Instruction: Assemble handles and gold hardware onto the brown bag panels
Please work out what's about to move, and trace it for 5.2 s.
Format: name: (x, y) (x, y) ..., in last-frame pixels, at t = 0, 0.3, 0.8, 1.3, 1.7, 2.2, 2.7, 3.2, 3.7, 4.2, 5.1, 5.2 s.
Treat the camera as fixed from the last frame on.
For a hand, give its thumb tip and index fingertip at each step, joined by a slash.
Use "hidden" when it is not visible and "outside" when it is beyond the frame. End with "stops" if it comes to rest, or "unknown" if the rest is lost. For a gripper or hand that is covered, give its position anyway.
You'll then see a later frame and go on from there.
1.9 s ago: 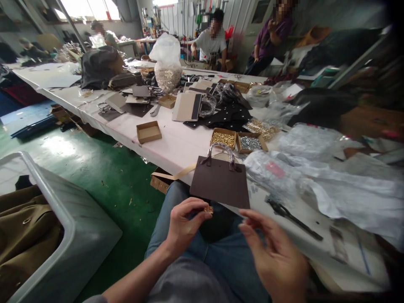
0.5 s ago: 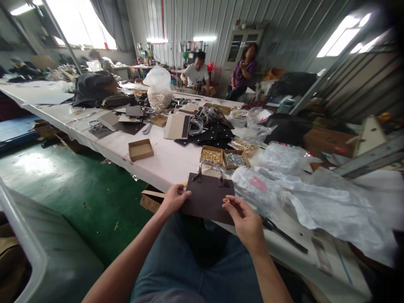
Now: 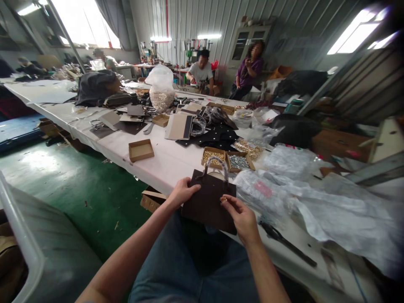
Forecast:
brown bag panel with handle: (210, 202) (210, 202) (208, 224) (203, 230) (203, 230) (203, 232) (202, 230) (200, 231) (203, 231) (209, 234) stops
small gold clasp: (223, 199) (224, 198) (220, 197) (214, 205) (212, 206) (210, 205) (210, 205) (207, 205) (206, 206) (207, 206) (212, 207) (216, 212)
left hand: (201, 186)/(197, 188) (209, 189)/(207, 186) (199, 207)/(200, 203) (200, 213)/(201, 211) (201, 215)/(204, 213) (199, 216)/(202, 215) (197, 214)/(199, 213) (196, 214)/(197, 213) (193, 212)/(191, 211) (193, 213)/(194, 212) (197, 218)/(199, 214) (202, 221)/(204, 216)
right hand: (223, 202)/(224, 196) (225, 201)/(226, 194) (221, 200)/(220, 195) (216, 208)/(215, 203) (216, 209)/(211, 206) (215, 209)/(208, 208) (213, 210)/(207, 211) (209, 209)/(206, 213) (214, 208)/(203, 198) (215, 210)/(208, 211) (219, 206)/(215, 205) (221, 204)/(222, 189)

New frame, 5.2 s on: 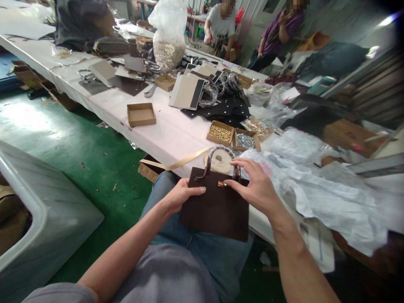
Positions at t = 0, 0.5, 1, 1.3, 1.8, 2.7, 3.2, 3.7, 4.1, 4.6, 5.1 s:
brown bag panel with handle: (216, 205) (219, 202) (222, 211) (224, 210) (222, 208) (220, 196) (243, 195) (252, 211) (227, 235) (226, 240) (233, 245)
small gold clasp: (222, 183) (223, 199) (222, 201) (222, 202) (222, 201) (220, 185) hidden hidden hidden hidden hidden
left hand: (207, 190)/(208, 186) (215, 201)/(213, 194) (219, 209)/(213, 206) (219, 199)/(210, 192) (217, 196)/(209, 194) (216, 191)/(214, 187) (236, 229)/(247, 199) (244, 223)/(253, 204) (227, 225)/(236, 208) (210, 241)/(224, 227) (217, 238)/(230, 232)
right hand: (228, 177)/(232, 163) (229, 197)/(233, 197) unknown

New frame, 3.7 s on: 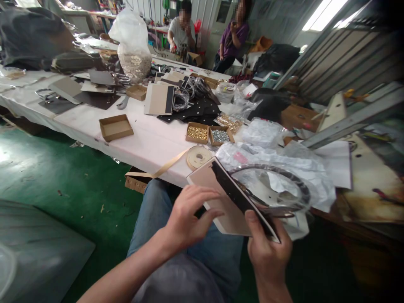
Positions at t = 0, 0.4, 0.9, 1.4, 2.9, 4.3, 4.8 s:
brown bag panel with handle: (230, 199) (211, 227) (211, 232) (218, 235) (211, 224) (201, 239) (201, 238)
left hand: (220, 213)/(224, 193) (206, 218)/(213, 200) (195, 238)/(208, 220) (203, 234)/(215, 224) (198, 222)/(204, 216) (187, 238)/(192, 237) (188, 232)/(196, 228)
right hand: (248, 212)/(251, 206) (230, 219)/(230, 212) (223, 225)/(221, 217) (226, 225)/(219, 214) (209, 209)/(211, 186) (218, 247)/(202, 214) (201, 227)/(199, 218)

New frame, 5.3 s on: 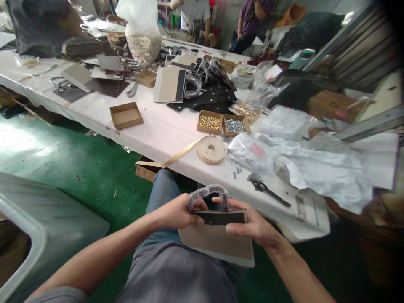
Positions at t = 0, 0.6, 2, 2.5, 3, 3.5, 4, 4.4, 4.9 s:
brown bag panel with handle: (218, 235) (223, 191) (212, 163) (209, 163) (209, 162) (205, 164) (210, 165) (207, 163) (206, 164)
crumpled white wrapping sheet: (314, 169) (314, 169) (314, 169) (314, 169) (314, 169) (314, 169) (314, 169) (314, 169) (335, 171)
left hand: (203, 227)/(209, 220) (209, 181)/(202, 173) (200, 147)/(193, 144) (199, 147)/(195, 139) (205, 148)/(203, 138) (205, 148)/(202, 144) (202, 148)/(199, 143) stops
right hand: (225, 227)/(214, 201) (231, 175)/(227, 166) (215, 148)/(221, 138) (216, 146)/(216, 142) (218, 150)/(212, 151) (217, 152)/(215, 152) (238, 152)/(233, 145) (261, 162)/(260, 157) (306, 155)/(302, 153)

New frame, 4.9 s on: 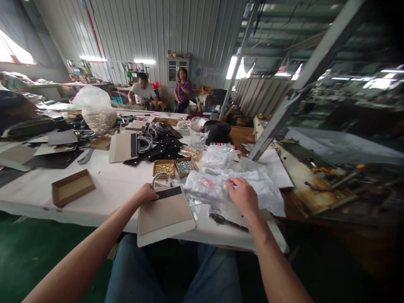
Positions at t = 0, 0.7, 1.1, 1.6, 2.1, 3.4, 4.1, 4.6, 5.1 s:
crumpled white wrapping sheet: (256, 187) (253, 179) (249, 176) (246, 175) (245, 181) stops
small silver backing plate: hidden hidden hidden hidden hidden (207, 192) (158, 195) stops
right hand: (229, 183)/(227, 181) (246, 184)/(248, 185) (252, 178)/(252, 166) (240, 187)/(244, 189) (240, 192)/(245, 193) (206, 192)/(208, 193) (161, 195)/(161, 196) (160, 194)/(159, 197) (161, 196)/(158, 198)

